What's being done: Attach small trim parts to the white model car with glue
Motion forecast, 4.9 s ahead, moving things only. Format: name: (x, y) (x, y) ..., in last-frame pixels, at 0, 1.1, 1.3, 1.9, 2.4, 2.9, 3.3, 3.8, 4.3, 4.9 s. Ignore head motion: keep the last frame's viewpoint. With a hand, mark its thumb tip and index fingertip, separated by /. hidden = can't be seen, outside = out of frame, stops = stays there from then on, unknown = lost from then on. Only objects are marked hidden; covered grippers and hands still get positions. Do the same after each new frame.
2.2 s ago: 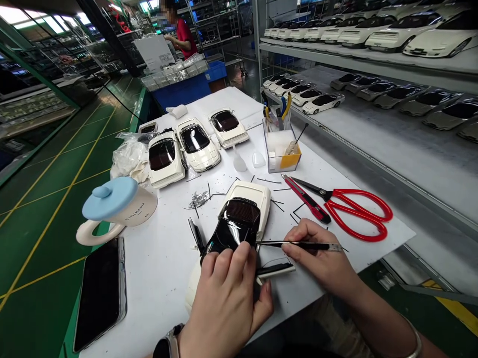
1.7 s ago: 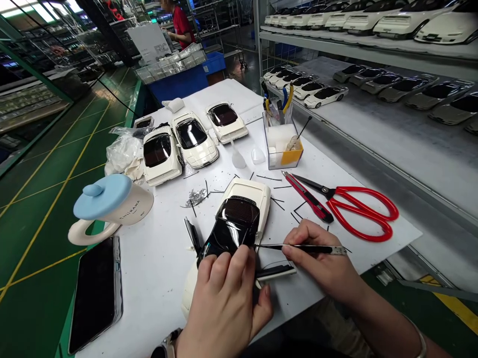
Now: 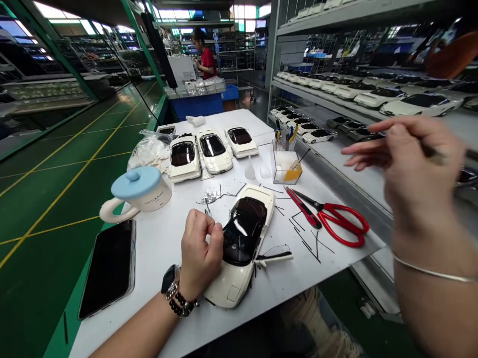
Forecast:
white model car with open doors: (240, 242) (240, 242) (240, 242) (240, 242) (244, 225) (252, 219) (251, 223) (268, 250) (242, 242) (234, 234)
metal tweezers: (418, 145) (359, 152) (327, 206) (303, 217) (416, 193) (335, 144) (286, 180) (315, 250) (293, 301) (286, 258)
thin black glue applicator stick: (303, 156) (317, 149) (283, 214) (269, 221) (345, 169) (309, 148) (304, 152) (297, 157) stops
left hand: (216, 222)/(215, 238) (214, 221)/(217, 235) (214, 221)/(216, 234) (220, 223)/(218, 235) (258, 249)/(260, 210) (265, 226)/(247, 196) (261, 235)/(246, 205) (251, 262)/(258, 230) (235, 266)/(215, 229) (199, 259)/(221, 212)
right hand: (372, 134)/(360, 135) (330, 146)/(334, 142) (298, 199)/(306, 195) (277, 216)/(282, 217) (376, 163)/(390, 165) (322, 134)/(325, 137) (271, 176)/(273, 168) (295, 255)/(295, 230) (298, 341)/(274, 340) (271, 267)/(277, 263)

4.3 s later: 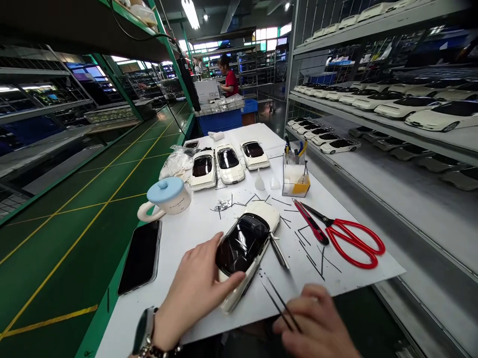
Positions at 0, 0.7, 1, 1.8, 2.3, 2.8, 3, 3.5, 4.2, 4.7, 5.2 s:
white model car with open doors: (245, 249) (239, 241) (234, 238) (228, 237) stops
metal tweezers: (284, 308) (279, 267) (255, 264) (264, 243) (255, 234) (258, 235) (254, 235) (242, 194) (237, 192) (236, 193) (239, 190)
left hand: (237, 270)/(223, 234) (207, 260)/(229, 220) (205, 253)/(229, 216) (226, 255)/(227, 253) (221, 263)/(225, 265) (218, 255)/(223, 251) (218, 257)/(224, 254) (217, 266)/(223, 264) (219, 268)/(226, 265) (218, 269)/(225, 265) (216, 265)/(225, 262)
right hand: (283, 343)/(263, 340) (265, 273)/(271, 270) (243, 263)/(248, 262) (248, 245)/(261, 252) (244, 231)/(259, 236) (242, 234)/(257, 233) (240, 235)/(257, 234) (231, 201)/(236, 198) (231, 199)/(234, 196) stops

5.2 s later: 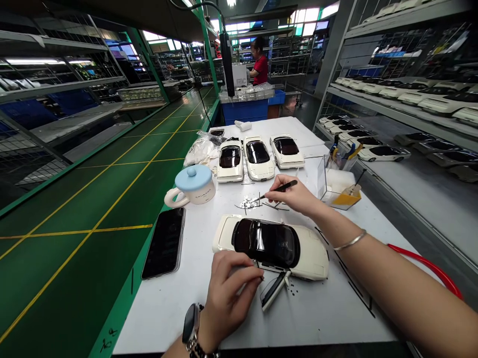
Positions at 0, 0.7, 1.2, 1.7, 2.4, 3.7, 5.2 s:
metal tweezers: (277, 190) (298, 223) (293, 226) (293, 226) (295, 226) (294, 229) (291, 230)
left hand: (251, 273)/(262, 273) (262, 269)/(270, 272) (263, 269)/(269, 275) (263, 270)/(270, 274) (265, 270)/(272, 276) (265, 271)/(277, 277) (267, 273)/(280, 278)
right hand: (265, 197)/(273, 193) (300, 234)/(302, 215) (293, 237)/(296, 219) (293, 235)/(296, 220) (293, 234)/(297, 219) (293, 238)/(296, 225) (289, 236)/(293, 224)

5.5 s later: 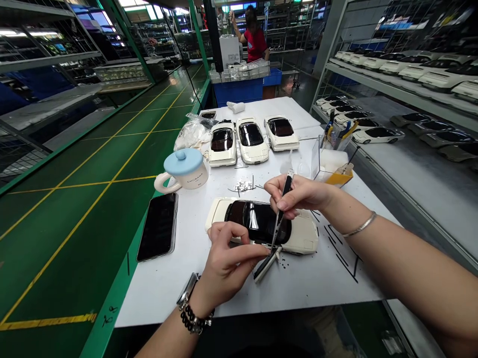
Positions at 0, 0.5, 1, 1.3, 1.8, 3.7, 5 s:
metal tweezers: (282, 207) (280, 209) (279, 210) (279, 210) (281, 209) (300, 271) (302, 281)
right hand: (280, 210)/(283, 200) (278, 211)/(282, 201) (277, 213)/(280, 202) (277, 214)/(280, 203) (278, 212)/(282, 202) (332, 293)/(319, 304) (335, 301)/(330, 322)

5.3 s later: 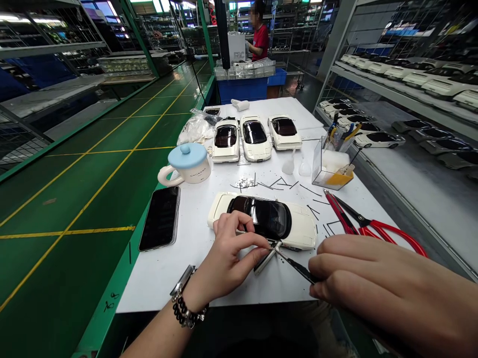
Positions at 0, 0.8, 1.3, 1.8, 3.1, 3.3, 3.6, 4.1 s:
metal tweezers: (302, 270) (303, 271) (304, 273) (305, 275) (336, 277) (338, 281) (340, 279) (333, 277)
left hand: (264, 246)/(269, 251) (265, 248)/(271, 254) (266, 248)/(273, 254) (266, 246)/(275, 252) (266, 248)/(272, 250) (266, 245)/(273, 247) (267, 242)/(275, 246) (264, 246)/(268, 225)
right hand: (336, 286)/(340, 316) (333, 286)/(341, 317) (334, 289)/(338, 316) (333, 290)/(342, 317) (351, 283)/(334, 300) (352, 290)/(337, 301) (344, 283)/(331, 292) (339, 285)/(324, 291)

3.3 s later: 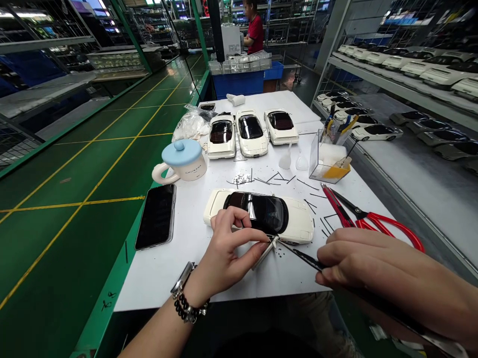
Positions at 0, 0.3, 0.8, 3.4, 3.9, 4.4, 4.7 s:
metal tweezers: (332, 273) (334, 272) (327, 271) (297, 266) (293, 261) (288, 257) (286, 255)
left hand: (261, 241)/(269, 243) (263, 238)/(271, 241) (259, 242)/(263, 221) (263, 246)/(242, 242) (261, 244)/(239, 240) (262, 239)/(237, 237) (262, 236)/(235, 235)
right hand: (346, 282)/(332, 294) (338, 275)/(325, 285) (333, 278)/(319, 284) (331, 278)/(308, 292) (318, 279)/(311, 295) (312, 271)/(307, 287) (309, 271)/(307, 287)

